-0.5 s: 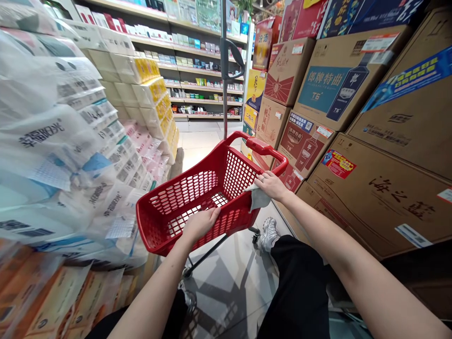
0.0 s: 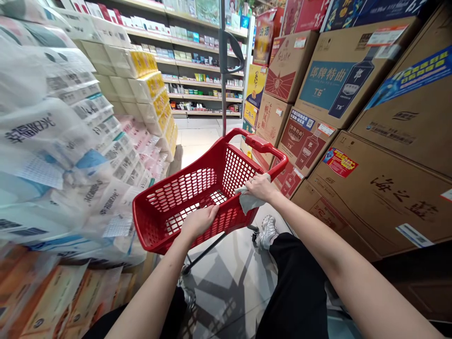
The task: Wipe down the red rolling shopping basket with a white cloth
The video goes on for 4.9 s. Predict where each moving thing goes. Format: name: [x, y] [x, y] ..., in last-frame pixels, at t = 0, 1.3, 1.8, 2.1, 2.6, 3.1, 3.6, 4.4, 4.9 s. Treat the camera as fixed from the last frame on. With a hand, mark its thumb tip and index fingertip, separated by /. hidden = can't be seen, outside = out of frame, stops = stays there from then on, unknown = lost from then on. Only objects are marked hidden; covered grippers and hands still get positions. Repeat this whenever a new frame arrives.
white cloth: [249, 200] [228, 210] [235, 205] [239, 203] [230, 208] [237, 187] [249, 189] [231, 204] [242, 195]
left hand: [218, 207]/[216, 211] [204, 213]/[204, 217] stops
right hand: [243, 195]/[249, 187] [227, 204]/[227, 200] [234, 198]/[230, 194] [241, 191]/[237, 189] [231, 197]/[227, 193] [249, 176]/[253, 181] [248, 176]/[246, 180] [232, 196]/[231, 195] [245, 186]/[245, 185]

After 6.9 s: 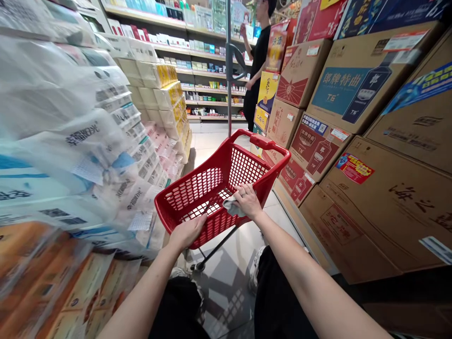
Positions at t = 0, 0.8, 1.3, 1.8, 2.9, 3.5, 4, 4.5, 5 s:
red rolling shopping basket: [221, 191] [224, 189] [223, 187] [224, 186] [224, 184] [224, 185] [227, 187] [232, 191] [230, 191]
white cloth: [233, 206] [236, 204] [237, 202] [217, 219] [217, 217] [231, 208] [232, 211] [246, 211] [243, 212]
left hand: [206, 215]/[205, 219] [206, 213]/[205, 219] [207, 210]/[206, 217] [207, 212]/[206, 216] [207, 210]/[207, 216] [208, 213]/[207, 217] [220, 215]/[220, 218] [232, 223]/[232, 224] [225, 227]/[216, 244]
right hand: [232, 203]/[234, 197] [235, 200]/[238, 196] [236, 198]/[240, 193] [216, 215]/[219, 208] [216, 213]/[220, 207] [230, 203]/[232, 198] [232, 210]/[232, 205] [246, 209]/[247, 203] [243, 212]/[240, 206]

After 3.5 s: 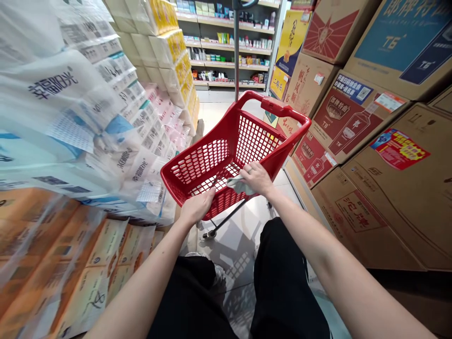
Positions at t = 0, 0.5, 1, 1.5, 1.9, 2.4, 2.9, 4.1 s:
red rolling shopping basket: [232, 160] [235, 162] [242, 167] [239, 167] [239, 170] [239, 170] [239, 170] [234, 170]
white cloth: [239, 186] [241, 189] [256, 190] [253, 191] [244, 206] [255, 198] [260, 191] [249, 205]
left hand: [214, 190]/[213, 193] [227, 193]/[227, 196] [241, 203]/[240, 203] [232, 207]/[222, 222] [232, 208]/[228, 213] [240, 208]/[235, 209] [244, 210]/[238, 207] [223, 209]/[215, 219]
right hand: [238, 180]/[241, 175] [241, 188]/[241, 182] [256, 188]/[258, 181] [253, 192]/[250, 185] [246, 203]/[244, 196] [257, 196]/[253, 187] [263, 187]/[259, 180] [253, 201]/[249, 193]

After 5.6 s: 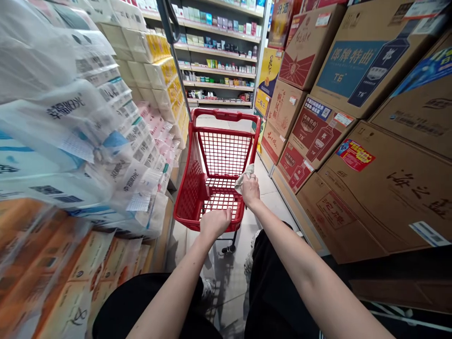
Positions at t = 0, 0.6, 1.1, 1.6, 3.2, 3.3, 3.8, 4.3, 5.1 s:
white cloth: [244, 179] [248, 173] [246, 183] [250, 184] [251, 176] [253, 176] [251, 181] [252, 194] [248, 194]
left hand: [230, 209]/[223, 219] [234, 208]/[228, 218] [237, 206]/[231, 215] unknown
right hand: [247, 182]/[245, 177] [243, 179]/[245, 175] [247, 190]/[245, 181] [250, 192]/[248, 182] [254, 181]/[248, 171] [254, 184]/[249, 172] [258, 183]/[257, 170] [261, 193]/[262, 182] [257, 193]/[259, 182]

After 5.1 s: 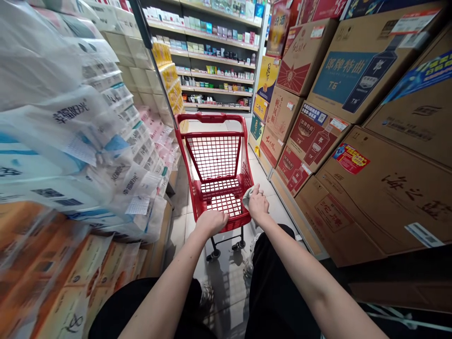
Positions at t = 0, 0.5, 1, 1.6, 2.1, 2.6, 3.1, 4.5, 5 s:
white cloth: [248, 197] [247, 190] [247, 196] [248, 199] [249, 192] [250, 217] [245, 217] [238, 226] [251, 222]
left hand: [227, 215]/[220, 224] [230, 212]/[224, 222] [227, 214]/[222, 223] [226, 212]/[221, 220] [223, 211]/[218, 220] [220, 215]/[218, 219] [218, 210]/[213, 218] [212, 210]/[208, 221] [217, 210]/[212, 221]
right hand: [257, 196]/[259, 185] [256, 188]/[256, 177] [254, 192]/[253, 181] [258, 200]/[257, 187] [248, 202]/[246, 199] [246, 208]/[245, 209] [247, 208]/[246, 208] [231, 222]/[238, 214] [243, 217]/[248, 211]

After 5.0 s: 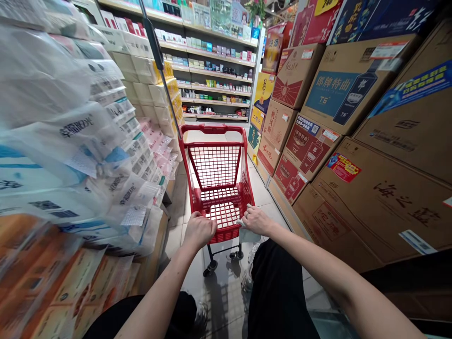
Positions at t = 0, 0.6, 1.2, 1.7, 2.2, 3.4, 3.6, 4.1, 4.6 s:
white cloth: [249, 232] [239, 241] [242, 238] [239, 235] [242, 232] [254, 231] [258, 228] [264, 209] [264, 219]
left hand: [215, 220]/[210, 231] [214, 222]/[209, 231] [215, 221]/[210, 230] [215, 219]/[209, 229] [226, 222]/[221, 230] [242, 209]/[236, 214] [239, 209]/[236, 212] [243, 205]/[239, 204] [243, 206]/[238, 204]
right hand: [241, 226]/[246, 221] [229, 236]/[236, 227] [231, 225]/[240, 224] [233, 210]/[237, 217] [239, 208]/[243, 216] [249, 208]/[251, 216] [255, 207]/[258, 215] [264, 198]/[266, 207] [263, 202]/[261, 206]

